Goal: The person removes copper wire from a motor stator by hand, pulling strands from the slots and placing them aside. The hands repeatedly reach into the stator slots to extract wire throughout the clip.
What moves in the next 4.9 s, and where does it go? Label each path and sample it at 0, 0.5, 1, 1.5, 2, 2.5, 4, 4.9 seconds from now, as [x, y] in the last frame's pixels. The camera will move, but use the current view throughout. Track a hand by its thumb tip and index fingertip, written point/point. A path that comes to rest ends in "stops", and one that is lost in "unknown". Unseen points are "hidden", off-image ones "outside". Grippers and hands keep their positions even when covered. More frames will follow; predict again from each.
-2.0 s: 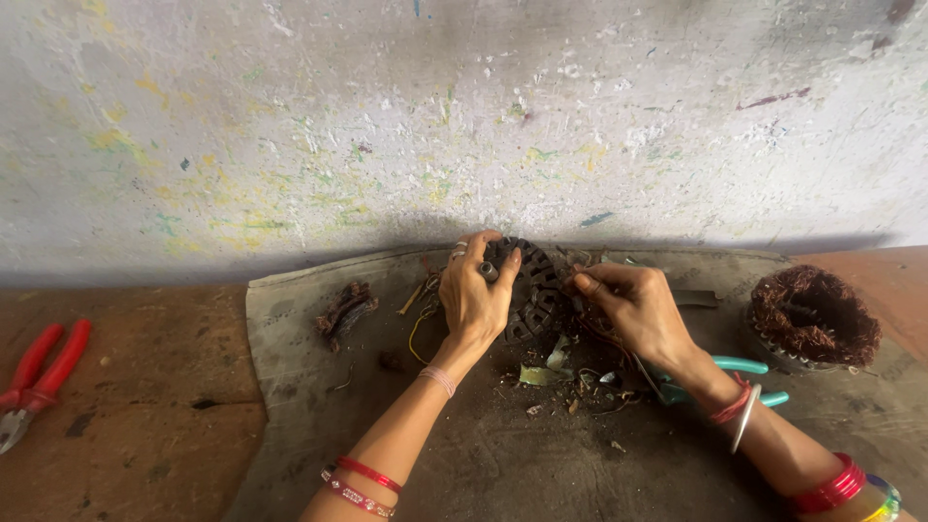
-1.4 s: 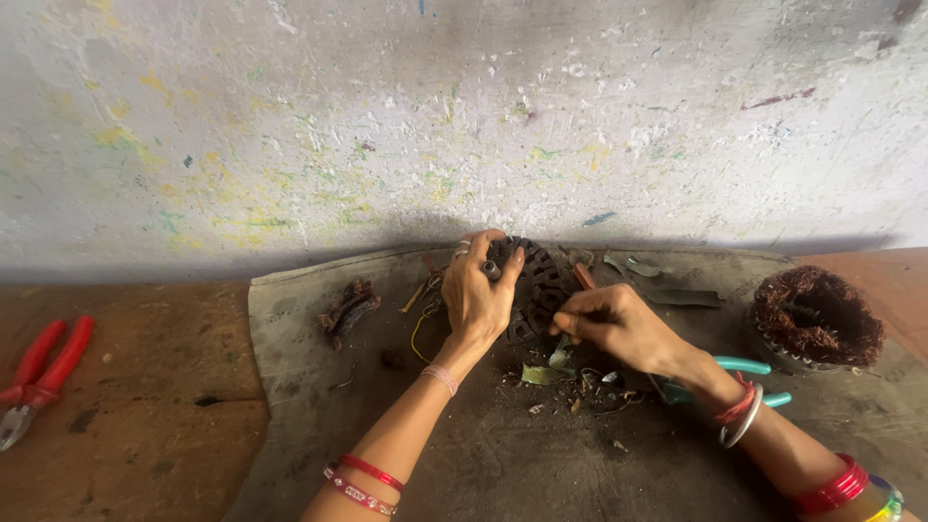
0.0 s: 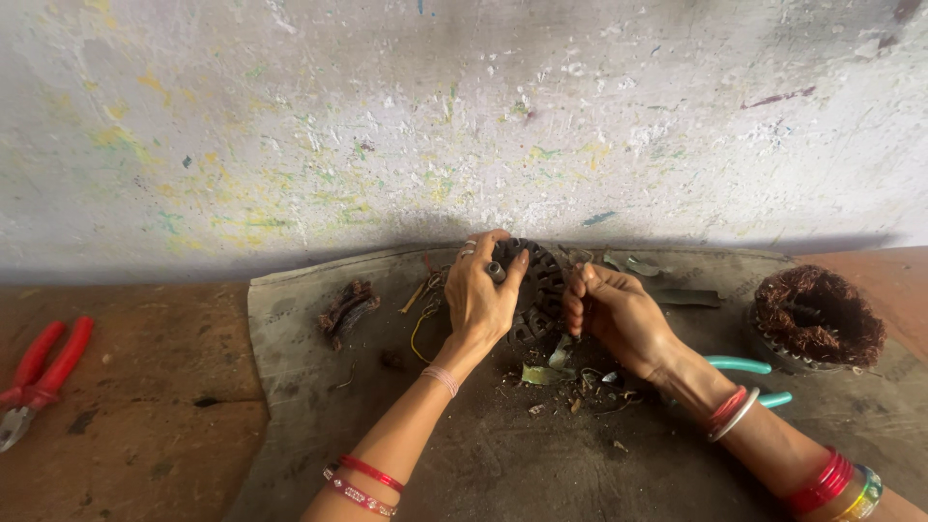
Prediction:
dark slotted motor stator: [526, 289] [527, 288] [498, 277] [518, 280] [522, 282] [525, 286] [531, 274] [545, 260]
left hand: [525, 255]/[506, 240] [522, 251]/[505, 242] [478, 243]/[471, 233] [513, 244]/[493, 230] [523, 247]/[503, 237] [521, 251]/[498, 239] [533, 261]/[491, 205] [561, 307]/[499, 203]
right hand: [586, 265]/[582, 295] [581, 279]/[589, 312] [578, 297]/[570, 275] [578, 309]/[579, 295] [579, 297]/[584, 280] [573, 298]/[590, 302] [562, 311]/[582, 270] [579, 284]/[593, 258]

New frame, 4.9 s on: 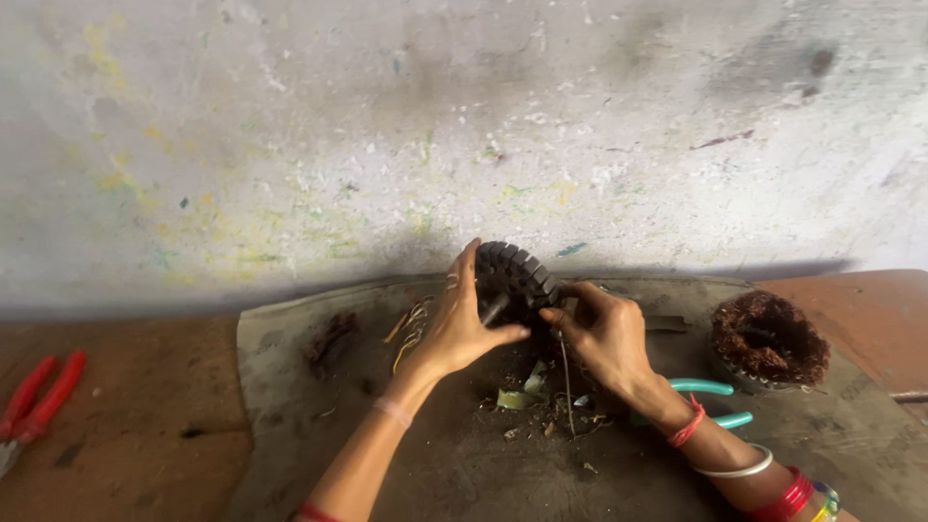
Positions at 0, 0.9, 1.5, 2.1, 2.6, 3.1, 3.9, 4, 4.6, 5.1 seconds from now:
left hand: [531, 335]/[471, 237] [535, 345]/[487, 244] [532, 344]/[479, 243] [541, 344]/[483, 241] [538, 345]/[488, 246] [519, 354]/[483, 243] [538, 352]/[486, 242] [535, 350]/[482, 246] [536, 347]/[482, 242] [535, 347]/[489, 241]
right hand: [547, 313]/[561, 288] [539, 320]/[555, 288] [559, 306]/[580, 311] [559, 296]/[590, 316] [559, 299]/[589, 318] [545, 341]/[567, 346] [572, 297]/[572, 303] [572, 293]/[573, 289] [563, 301]/[547, 306] [560, 296]/[551, 321]

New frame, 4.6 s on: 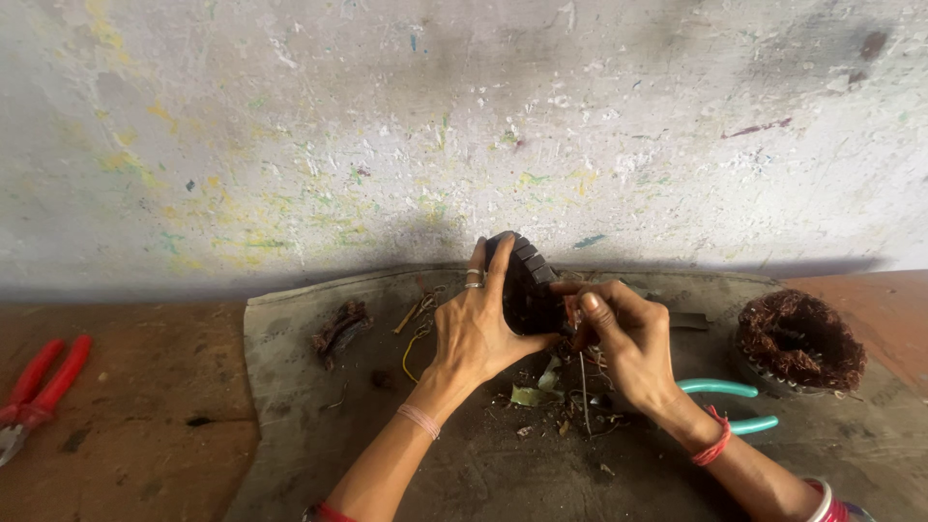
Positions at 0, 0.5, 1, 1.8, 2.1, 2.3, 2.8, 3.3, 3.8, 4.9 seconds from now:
dark slotted motor stator: [523, 286] [526, 286] [507, 276] [522, 287] [523, 285] [524, 286] [529, 286] [522, 284] stops
left hand: [553, 344]/[498, 232] [553, 344]/[506, 232] [541, 328]/[477, 226] [550, 346]/[498, 233] [551, 345]/[504, 232] [554, 344]/[503, 231] [550, 345]/[507, 234] [560, 332]/[496, 228] [550, 329]/[484, 229] [551, 339]/[495, 230]
right hand: [585, 298]/[567, 303] [581, 292]/[571, 318] [620, 266]/[610, 290] [576, 302]/[606, 326] [587, 288]/[603, 310] [570, 311]/[560, 296] [565, 324]/[561, 318] [596, 293]/[577, 313] [598, 286]/[599, 265] [592, 305]/[593, 300]

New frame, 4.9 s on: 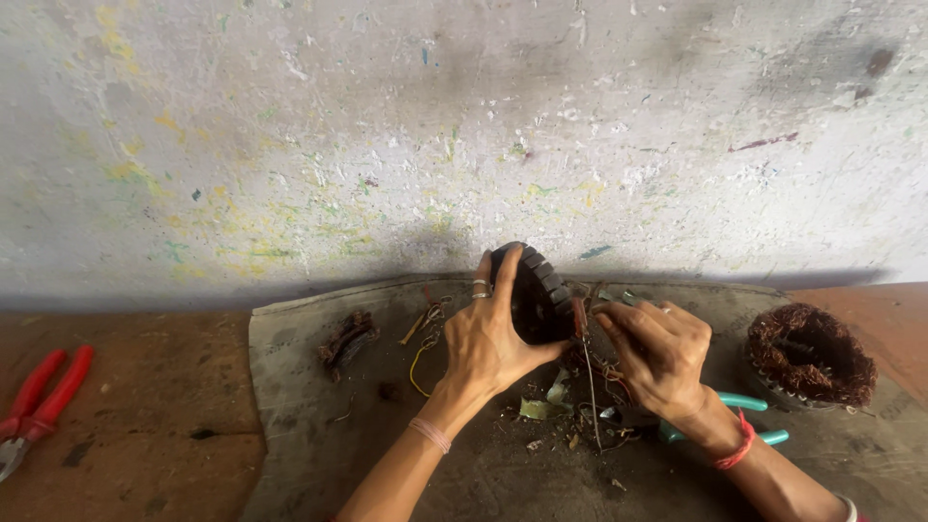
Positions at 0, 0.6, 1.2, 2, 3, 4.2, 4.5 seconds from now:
right hand: [605, 315]/[607, 311] [595, 325]/[590, 329] [599, 324]/[596, 301] [589, 324]/[615, 329] [602, 303]/[600, 295] [602, 297]/[624, 309] [616, 293]/[641, 325]

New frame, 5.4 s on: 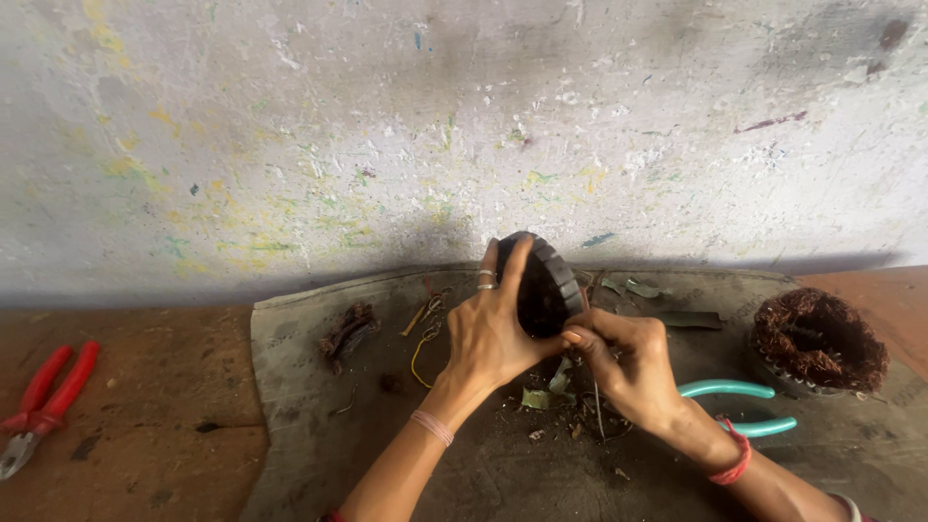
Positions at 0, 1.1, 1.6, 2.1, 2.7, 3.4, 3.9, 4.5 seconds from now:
dark slotted motor stator: [539, 286] [533, 286] [531, 287] [532, 286] [515, 278] [526, 285] stops
left hand: [568, 344]/[516, 234] [560, 347]/[509, 237] [558, 348]/[509, 236] [561, 348]/[508, 235] [545, 329]/[482, 231] [557, 342]/[501, 232] stops
right hand: [574, 334]/[570, 338] [615, 283]/[606, 287] [588, 311]/[570, 313] [580, 319]/[558, 325] [584, 311]/[586, 288] [611, 306]/[611, 322] [564, 339]/[557, 322] [565, 328]/[554, 348]

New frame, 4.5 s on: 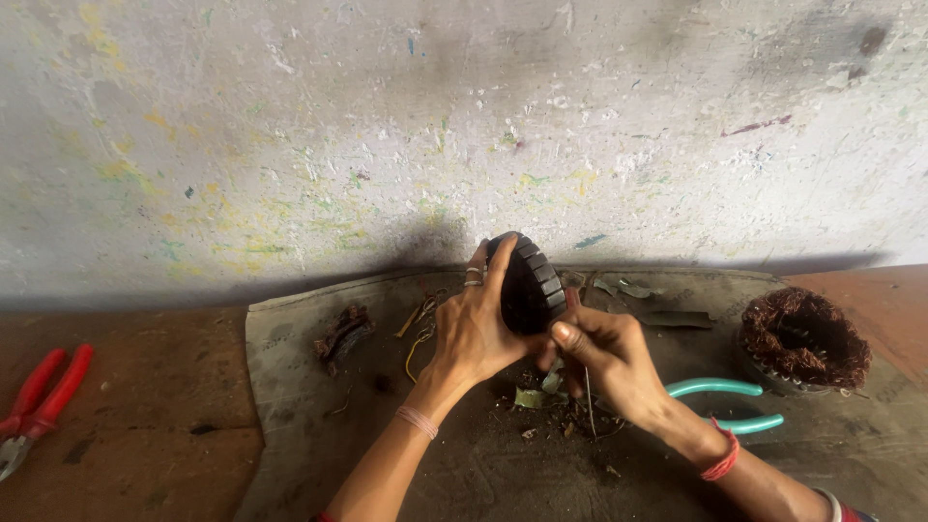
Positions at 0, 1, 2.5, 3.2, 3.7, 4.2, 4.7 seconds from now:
right hand: [561, 327]/[550, 348] [595, 288]/[608, 298] [606, 281]/[588, 283] [598, 285]/[595, 272] [601, 290]/[612, 306] [539, 378]/[530, 366] [596, 293]/[593, 282]

